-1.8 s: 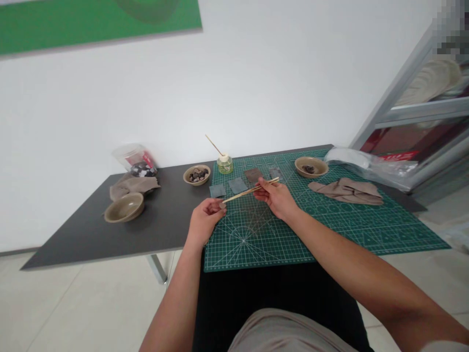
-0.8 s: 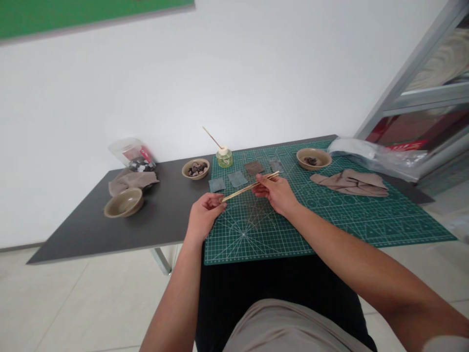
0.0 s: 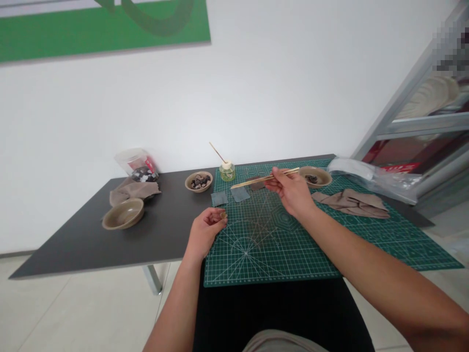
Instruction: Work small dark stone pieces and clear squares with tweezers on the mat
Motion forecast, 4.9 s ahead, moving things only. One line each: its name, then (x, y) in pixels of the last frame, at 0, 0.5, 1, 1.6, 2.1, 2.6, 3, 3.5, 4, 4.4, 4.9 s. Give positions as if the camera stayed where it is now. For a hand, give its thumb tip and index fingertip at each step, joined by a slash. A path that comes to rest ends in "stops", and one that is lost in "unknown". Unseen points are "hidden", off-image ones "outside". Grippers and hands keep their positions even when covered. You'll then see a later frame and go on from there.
pair of thin wooden sticks: (264, 179) (244, 144) (239, 148) (232, 143) (231, 144) (232, 128) (228, 142) (230, 138) (235, 142) (236, 146) (236, 147)
right hand: (271, 168)/(272, 174) (242, 137)/(245, 141) (236, 142)/(240, 147) (220, 149)/(226, 152) (221, 157)/(224, 158) (224, 142)/(226, 144) (224, 157)/(226, 159) stops

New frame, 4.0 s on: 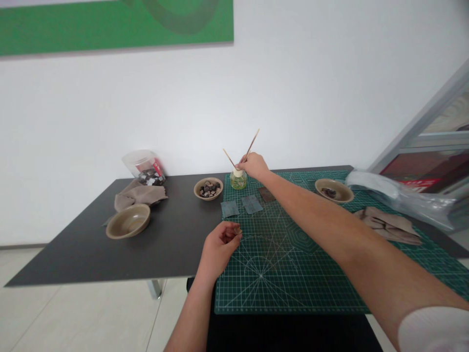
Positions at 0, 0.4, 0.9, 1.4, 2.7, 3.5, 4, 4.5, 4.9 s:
pair of thin wooden sticks: (249, 149) (249, 153) (250, 154) (246, 154) (244, 162) stops
small dark stone: (238, 231) (238, 231) (238, 230) (237, 231) (236, 229) (283, 221) (327, 189) (326, 185) hidden
left hand: (243, 235)/(241, 229) (243, 235)/(241, 229) (243, 235)/(241, 229) (243, 235)/(241, 229) (238, 234)/(239, 228) (285, 232)/(284, 219) (284, 242)/(290, 233) (202, 202)/(204, 195) (210, 189)/(215, 186)
right hand: (237, 167)/(239, 167) (236, 167)/(238, 169) (239, 167)/(238, 166) (238, 170)/(238, 168) (250, 182)/(253, 174) (287, 224)/(288, 222) (326, 191)/(321, 189) (326, 186)/(323, 183) (302, 211)/(294, 207)

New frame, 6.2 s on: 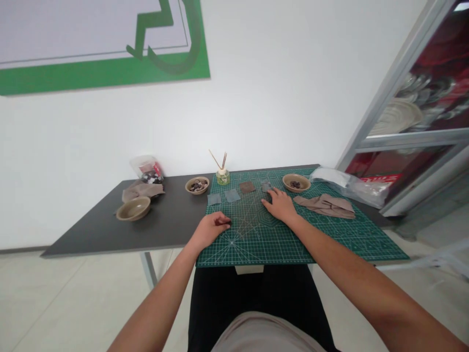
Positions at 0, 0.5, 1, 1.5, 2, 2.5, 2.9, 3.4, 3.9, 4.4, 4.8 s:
worn gray sandpaper square: (266, 186) (266, 186) (260, 185) (262, 185) (256, 209) (251, 213) (250, 205) (238, 207) stops
small dark brown stone: (229, 221) (242, 223) (242, 222) (242, 223) (242, 219) (241, 214) (241, 209) (235, 211) stops
left hand: (229, 226)/(229, 224) (242, 226)/(243, 223) (240, 226)/(242, 223) (241, 226)/(242, 222) (243, 223)/(245, 209) (244, 215)/(245, 215) (241, 213)/(240, 209) stops
right hand: (263, 199)/(268, 190) (264, 193)/(264, 184) (259, 192)/(257, 183) (267, 184)/(265, 185) (262, 205)/(259, 200) (247, 217)/(246, 210) (249, 205)/(248, 203) (244, 214)/(233, 207) stops

